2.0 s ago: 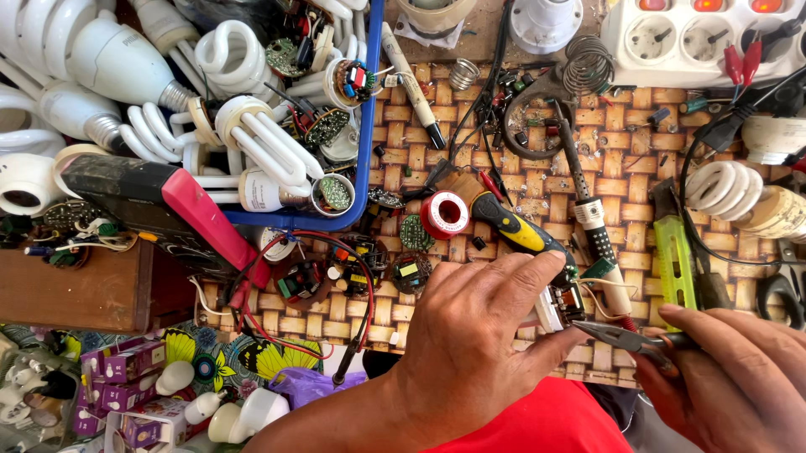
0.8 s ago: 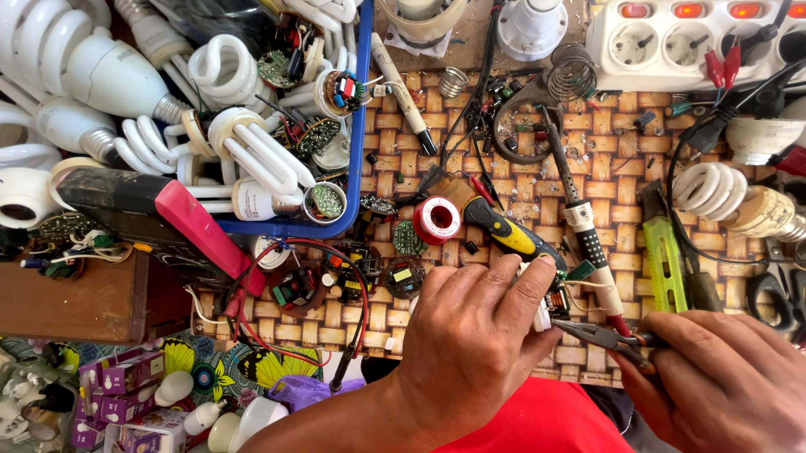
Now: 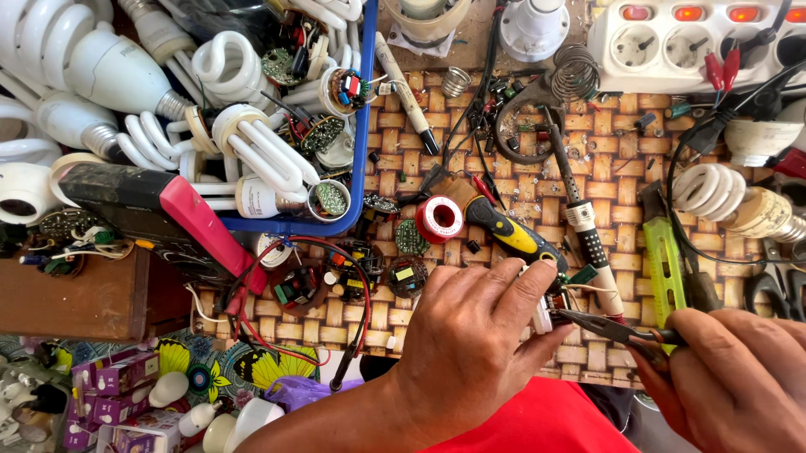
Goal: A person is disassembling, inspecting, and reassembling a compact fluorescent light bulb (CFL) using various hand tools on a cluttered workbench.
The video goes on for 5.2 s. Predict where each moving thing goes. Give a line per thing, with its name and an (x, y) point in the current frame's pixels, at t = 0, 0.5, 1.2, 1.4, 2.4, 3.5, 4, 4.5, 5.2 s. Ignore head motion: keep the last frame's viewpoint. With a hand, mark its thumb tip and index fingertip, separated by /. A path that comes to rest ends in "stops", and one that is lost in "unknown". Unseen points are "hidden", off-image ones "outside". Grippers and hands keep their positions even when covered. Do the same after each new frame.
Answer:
CFL tube assembly with exposed circuit board: (545, 308) (547, 309) (542, 302) (540, 302) (514, 262) (544, 291) (545, 291) (545, 292) (549, 301)
needle-nose pliers: (618, 332) (614, 330) (606, 318) (606, 317) (612, 329) (623, 323) (615, 324) (612, 326) (644, 306)
left hand: (574, 327)/(551, 266) (569, 322)/(550, 264) (551, 312)/(546, 263) (551, 314)/(543, 260) (543, 274)/(535, 236) (567, 309)/(555, 261) (571, 311)/(562, 261) (560, 299)/(562, 267) (564, 321)/(551, 258)
right hand: (631, 350)/(692, 368) (624, 348)/(682, 348) (628, 328)/(668, 324) (624, 329)/(672, 322) (621, 338)/(658, 340) (652, 342)/(684, 328) (639, 340)/(674, 327) (631, 340)/(691, 353) (672, 334)/(705, 325)

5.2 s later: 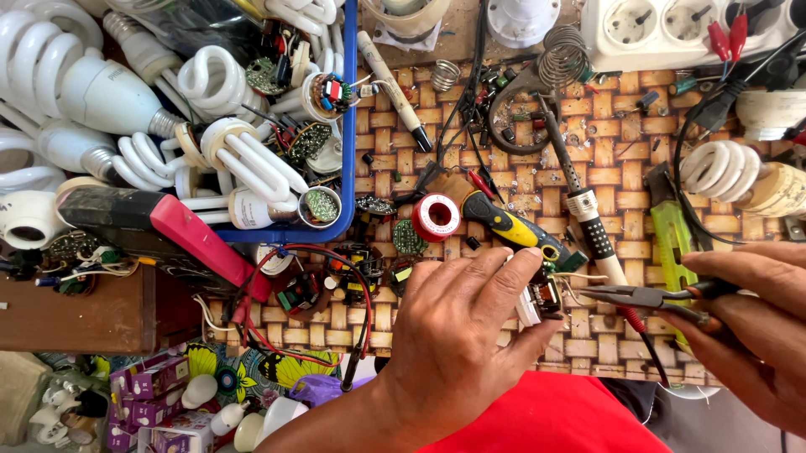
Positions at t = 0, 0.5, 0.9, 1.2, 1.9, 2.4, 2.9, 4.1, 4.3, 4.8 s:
CFL tube assembly with exposed circuit board: (536, 299) (540, 299) (543, 310) (558, 327) (582, 339) (511, 307) (483, 294) outside outside (735, 257)
needle-nose pliers: (645, 297) (620, 321) (664, 285) (655, 275) (647, 257) (642, 233) (638, 214) stops
left hand: (555, 318)/(535, 255) (560, 317)/(546, 261) (581, 340)/(550, 265) (598, 364)/(565, 280) (618, 371)/(591, 291) (543, 340)/(520, 259) (515, 325)/(502, 259) outside outside (798, 298)/(758, 213)
right hand: (676, 326)/(711, 315) (653, 347)/(679, 328) (694, 313)/(718, 299) (681, 304)/(698, 298) (672, 275)/(700, 282) (653, 262)/(688, 269) (635, 255)/(661, 241) outside outside outside

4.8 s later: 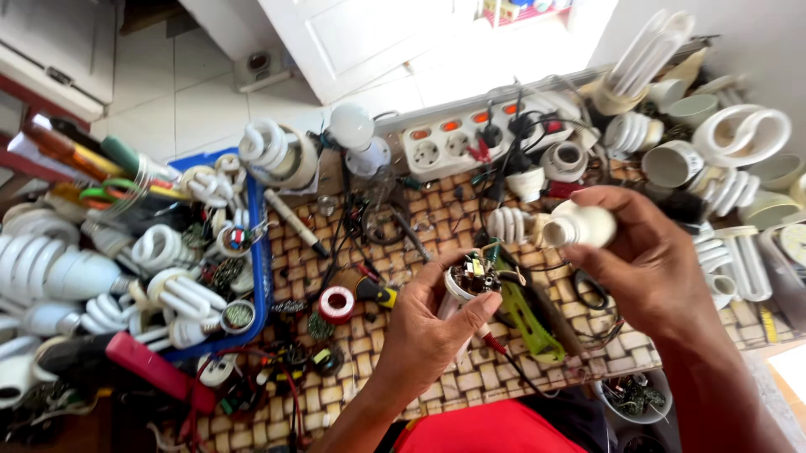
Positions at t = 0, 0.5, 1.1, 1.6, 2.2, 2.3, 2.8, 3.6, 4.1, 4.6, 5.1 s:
CFL tube assembly with exposed circuit board: (469, 283) (412, 310) (401, 329) (461, 323) (403, 279) (397, 278) (407, 296) (393, 288) (388, 284) (375, 287) (380, 291)
white plastic bulb base housing: (579, 226) (482, 262) (468, 258) (490, 244) (469, 271) (462, 279) (478, 308) (474, 301) (468, 299) (451, 300) (492, 269)
left hand: (493, 298)/(481, 254) (421, 321)/(413, 282) (428, 339)/(385, 300) (475, 343)/(453, 290) (445, 290)/(427, 248) (437, 287)/(421, 253) (454, 309)/(430, 270) (437, 295)/(417, 273) (431, 287)/(421, 281) (418, 285)/(395, 272) (418, 294)/(391, 263)
right hand: (567, 254)/(577, 204) (506, 266)/(499, 247) (477, 286)/(486, 238) (493, 268)/(503, 271) (488, 303)/(489, 303) (477, 313)/(476, 309) (459, 316)/(458, 296) (468, 313)/(468, 273) (462, 306)/(463, 272) (467, 299)/(435, 274) (471, 292)/(491, 241)

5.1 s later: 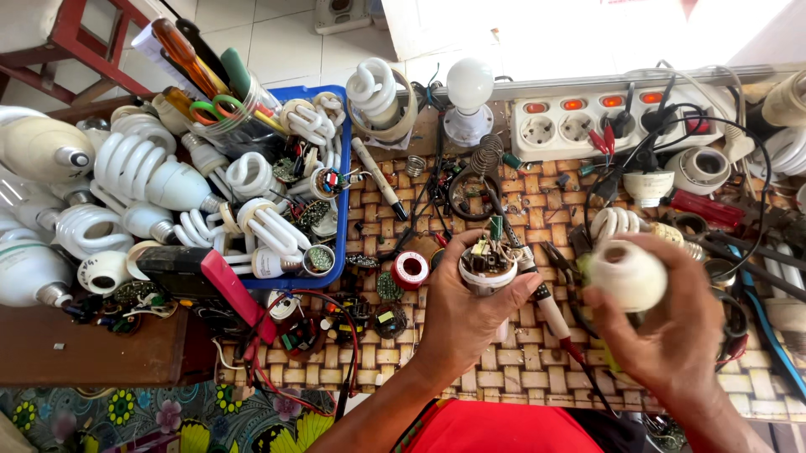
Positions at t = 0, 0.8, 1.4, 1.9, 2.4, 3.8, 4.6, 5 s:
CFL tube assembly with exposed circuit board: (487, 269) (506, 282) (520, 299) (506, 303) (511, 313) (497, 303) (530, 315) (473, 291)
white plastic bulb base housing: (626, 274) (630, 304) (625, 289) (630, 293) (632, 285) (634, 272) (588, 249) (578, 261)
left hand: (535, 282)/(502, 241) (542, 294)/(504, 248) (554, 314)/(530, 264) (545, 322)/(523, 275) (546, 336)/(531, 286) (524, 332)/(507, 286) (550, 337)/(547, 316) (515, 319)/(487, 261)
right hand: (593, 294)/(632, 243) (576, 307)/(590, 280) (567, 295)/(575, 277) (579, 316)/(584, 262) (577, 288)/(568, 278) (649, 257)/(623, 231) (623, 225)/(589, 215) (612, 234)/(577, 218)

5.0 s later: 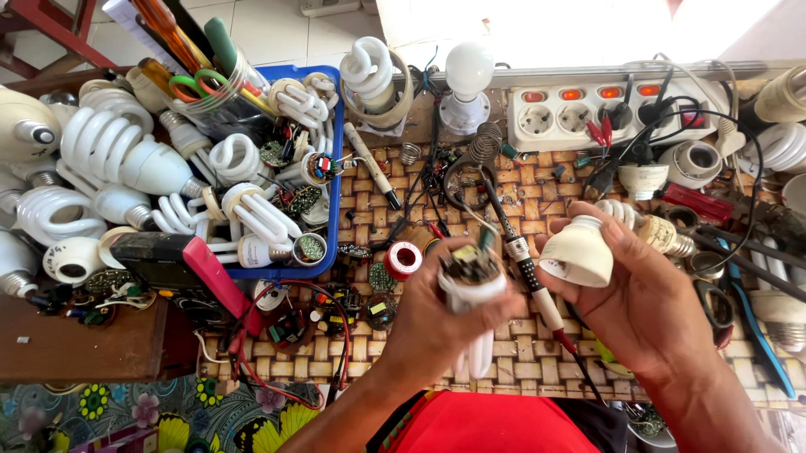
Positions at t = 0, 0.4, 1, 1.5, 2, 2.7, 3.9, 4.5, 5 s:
CFL tube assembly with exposed circuit board: (472, 283) (480, 259) (473, 267) (466, 265) (463, 263) (474, 269) (477, 296) (486, 315) (483, 316)
white plastic bulb base housing: (577, 253) (540, 257) (532, 264) (521, 255) (527, 253) (577, 256) (550, 265) (543, 282) (552, 292)
left hand: (516, 312)/(486, 252) (538, 286)/(511, 233) (523, 279)/(511, 251) (512, 276)/(497, 254) (510, 274)/(494, 262) (522, 289)/(507, 258) (524, 317)/(511, 278) (535, 341)/(521, 297) (530, 340)/(514, 300)
right hand: (614, 226)/(576, 209) (550, 265)/(537, 225) (531, 271)/(528, 230) (547, 271)/(514, 217) (559, 282)/(512, 214) (568, 287)/(598, 224) (559, 292)/(538, 237) (555, 275)/(530, 254) (555, 304)/(530, 261)

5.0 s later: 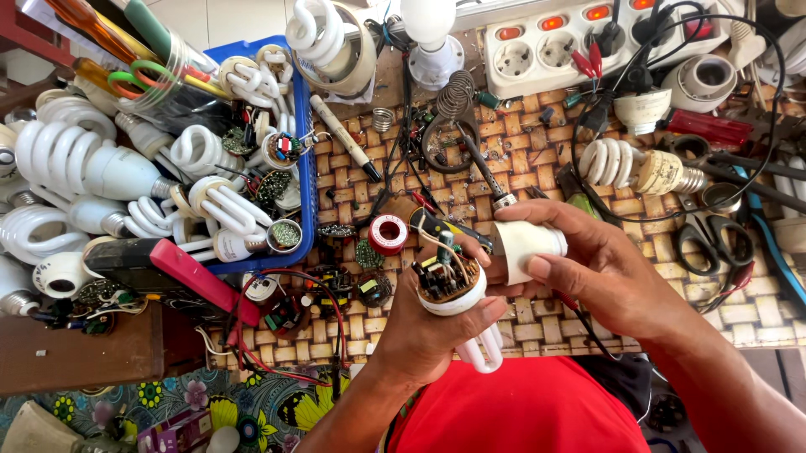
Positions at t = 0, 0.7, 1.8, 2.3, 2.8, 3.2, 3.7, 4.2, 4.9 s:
CFL tube assembly with exposed circuit board: (451, 286) (457, 296) (439, 293) (463, 310) (497, 328) (498, 308) (495, 296) (495, 287) (492, 298)
white plastic bulb base housing: (529, 250) (529, 249) (513, 258) (525, 241) (544, 228) (550, 224) (555, 220) (549, 222) (548, 215)
left hand: (501, 306)/(484, 265) (511, 312)/(493, 272) (494, 315)/(474, 267) (477, 338)/(481, 278) (508, 350)/(508, 322) (506, 310)/(529, 300) (505, 289)/(525, 301) (508, 276)/(532, 297) (503, 304)/(521, 293)
right hand: (531, 263)/(505, 220) (539, 255)/(509, 218) (531, 267)/(496, 230) (548, 244)/(509, 217) (576, 217)/(525, 212) (581, 214)/(524, 214) (587, 214)/(536, 209) (582, 217)/(534, 214) (579, 212)/(535, 194)

